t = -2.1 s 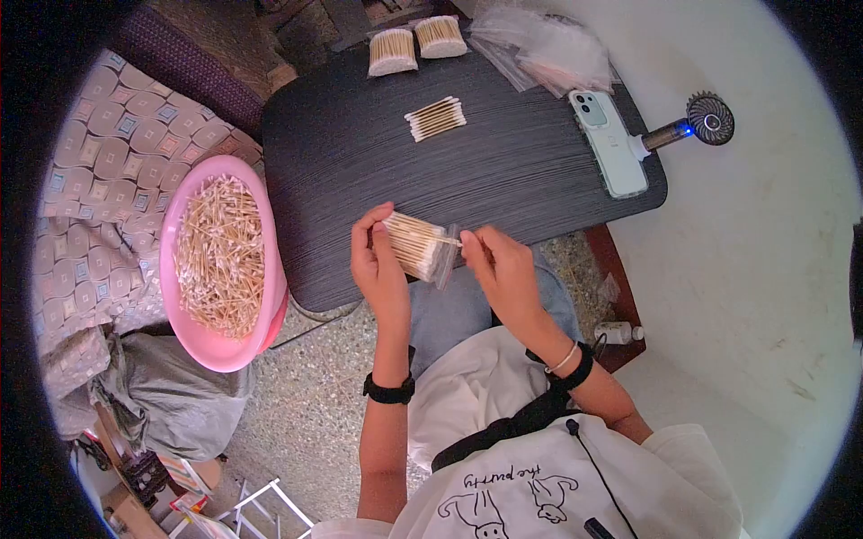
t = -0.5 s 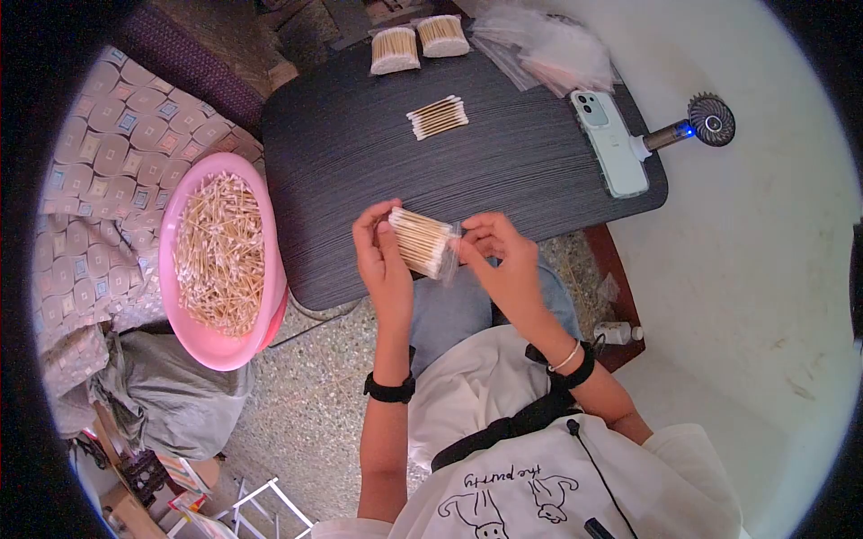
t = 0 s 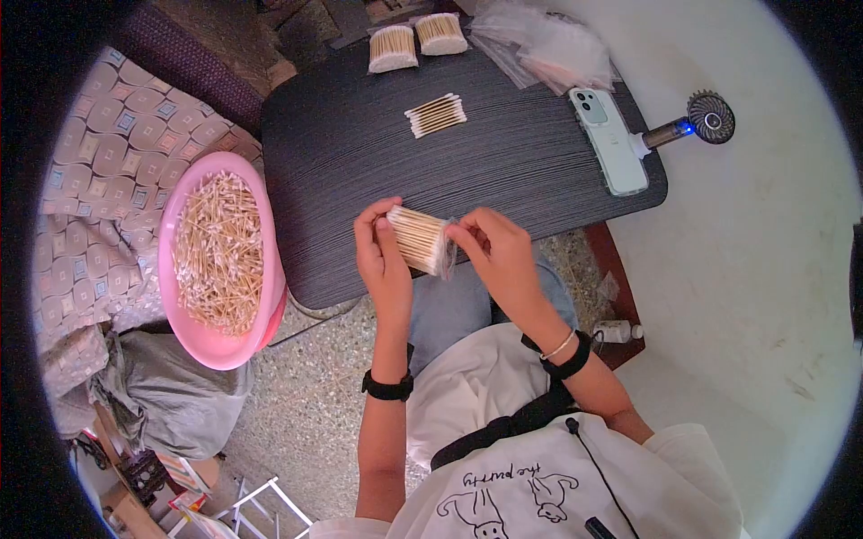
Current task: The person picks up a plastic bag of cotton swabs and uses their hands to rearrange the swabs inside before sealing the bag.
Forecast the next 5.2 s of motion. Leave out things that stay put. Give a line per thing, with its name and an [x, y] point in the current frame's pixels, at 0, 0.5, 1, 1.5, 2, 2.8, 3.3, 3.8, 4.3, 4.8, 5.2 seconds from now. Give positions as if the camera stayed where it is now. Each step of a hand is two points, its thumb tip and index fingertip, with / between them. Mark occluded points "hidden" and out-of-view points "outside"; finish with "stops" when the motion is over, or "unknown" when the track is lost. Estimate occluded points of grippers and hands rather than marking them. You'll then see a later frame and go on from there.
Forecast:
clear zip bag of cotton swabs: [417, 240] [417, 239] [415, 244] [417, 244] [409, 246] [446, 227] [440, 220] [438, 216] [434, 217] [425, 226] [437, 226]
left hand: [383, 218]/[390, 205] [386, 216]/[389, 204] [398, 218]/[394, 205] [393, 219]/[394, 208] [372, 229]/[372, 213] [435, 252]/[424, 219] [441, 233]/[420, 191] [418, 218]/[424, 193] [417, 210]/[428, 206] [390, 203]/[403, 199] [402, 207]/[412, 203]
right hand: [454, 233]/[464, 230] [456, 239]/[460, 229] [452, 238]/[446, 222] [451, 235]/[445, 223] [449, 239]/[440, 207] [469, 200]/[448, 188] [449, 226]/[442, 184] [446, 219]/[439, 188] [440, 199]/[438, 198] [441, 198]/[439, 189] [454, 186]/[446, 186]

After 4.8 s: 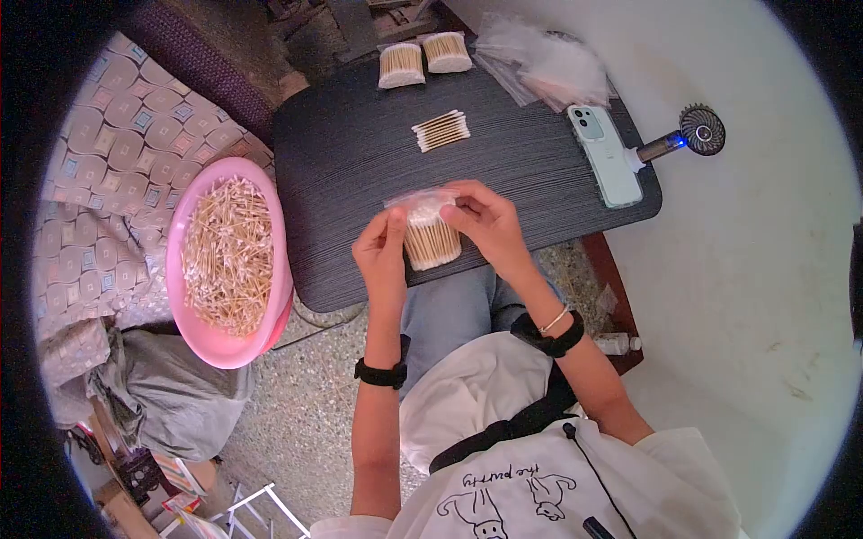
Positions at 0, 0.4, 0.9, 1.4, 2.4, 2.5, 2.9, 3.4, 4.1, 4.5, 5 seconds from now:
clear zip bag of cotton swabs: [430, 234] [441, 235] [445, 238] [419, 208] [407, 206] [410, 205] [425, 215] [423, 229] [415, 232] stops
small bunch of wooden cotton swabs: hidden hidden hidden hidden [458, 173] [460, 175] [488, 180] [466, 233] [465, 257] [457, 251] [449, 239]
left hand: [397, 212]/[410, 209] [409, 216]/[418, 213] [409, 220]/[412, 230] [409, 216]/[385, 183] [394, 211]/[379, 185] [399, 213]/[379, 184] [415, 221]/[395, 193] [414, 222]/[401, 202] [439, 256]/[439, 245] [443, 256]/[442, 250] [442, 271]/[445, 245]
right hand: [445, 208]/[444, 200] [457, 198]/[450, 197] [455, 195]/[449, 198] [459, 186]/[461, 157] [461, 177]/[463, 166] [463, 176]/[466, 166] [492, 185]/[482, 190] [471, 232]/[466, 247] [462, 251]/[459, 275] [460, 248]/[459, 270] [455, 239]/[456, 253]

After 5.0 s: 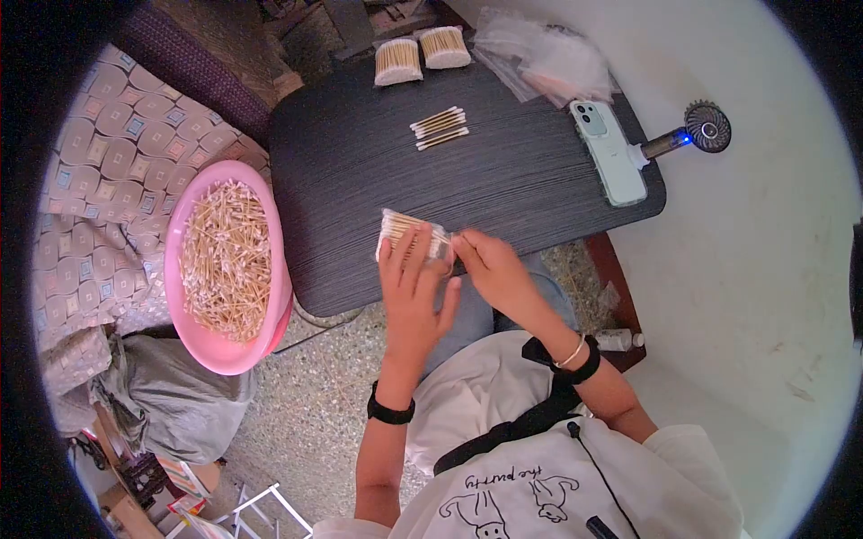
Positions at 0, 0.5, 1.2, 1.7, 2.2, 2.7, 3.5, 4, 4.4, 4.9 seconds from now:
clear zip bag of cotton swabs: [413, 240] [408, 243] [407, 249] [406, 251] [399, 250] stops
small bunch of wooden cotton swabs: [450, 241] [443, 256] [429, 250] hidden hidden hidden hidden hidden hidden hidden
left hand: [443, 275]/[446, 248] [428, 258]/[420, 230] [425, 256]/[401, 224] [425, 256]/[402, 224] [401, 248]/[375, 218] [395, 237]/[378, 212] stops
right hand: [456, 241]/[458, 255] [457, 260]/[452, 281] [444, 263]/[447, 269] [447, 265]/[451, 262] [440, 261]/[439, 272] [429, 261]/[427, 271] [434, 276]/[449, 285] [443, 283]/[459, 294] [440, 269]/[447, 260] [430, 266]/[429, 245]

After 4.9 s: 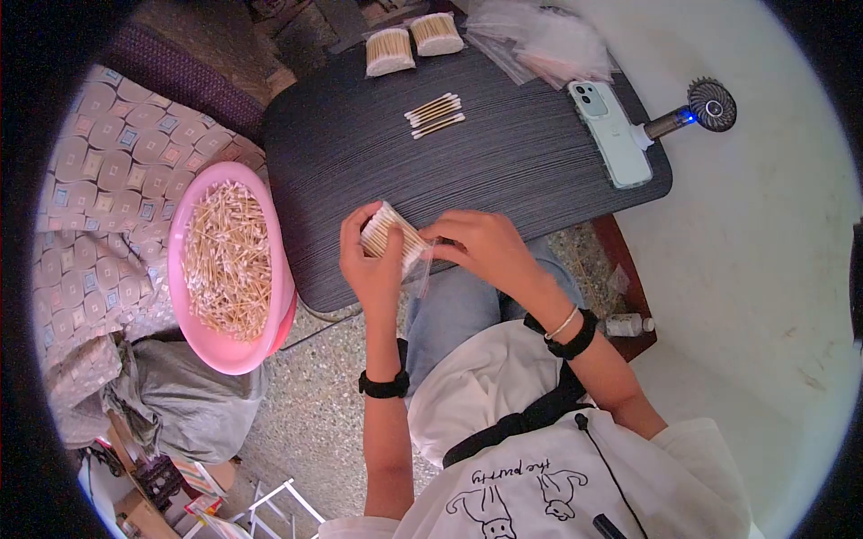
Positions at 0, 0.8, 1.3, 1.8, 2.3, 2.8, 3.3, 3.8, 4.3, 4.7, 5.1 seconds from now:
clear zip bag of cotton swabs: [396, 241] [396, 241] [429, 202] [439, 206] [446, 211] [450, 211] [443, 213] [441, 228] [412, 201] [404, 196] [395, 196]
left hand: [391, 227]/[377, 208] [389, 226]/[374, 204] [416, 218]/[412, 200] [434, 214]/[422, 192] [436, 211]/[430, 198] [437, 208]/[439, 201] [419, 201]/[432, 194] [413, 202]/[428, 194] [415, 205]/[389, 171] [397, 203]/[375, 172] [385, 202]/[364, 176]
right hand: [430, 257]/[428, 234] [439, 242]/[434, 236] [457, 206]/[454, 165] [448, 205]/[444, 178] [452, 211]/[447, 188] [454, 199]/[452, 189] [472, 181]/[460, 169] [454, 203]/[450, 196] [447, 204]/[435, 173] [448, 207]/[433, 183] [431, 229]/[436, 192]

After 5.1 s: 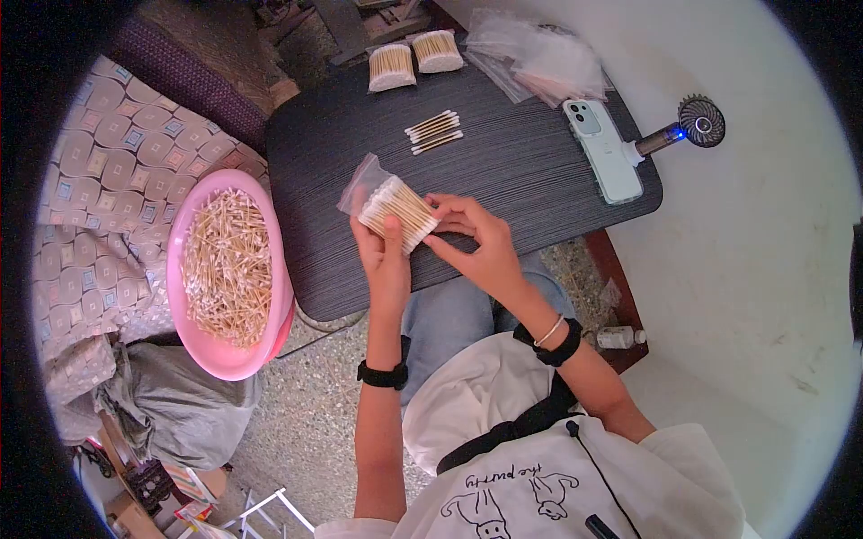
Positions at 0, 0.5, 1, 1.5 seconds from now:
right hand: [429, 242]/[434, 207] [417, 243]/[437, 226] [440, 240]/[439, 223] [434, 231]/[440, 216]

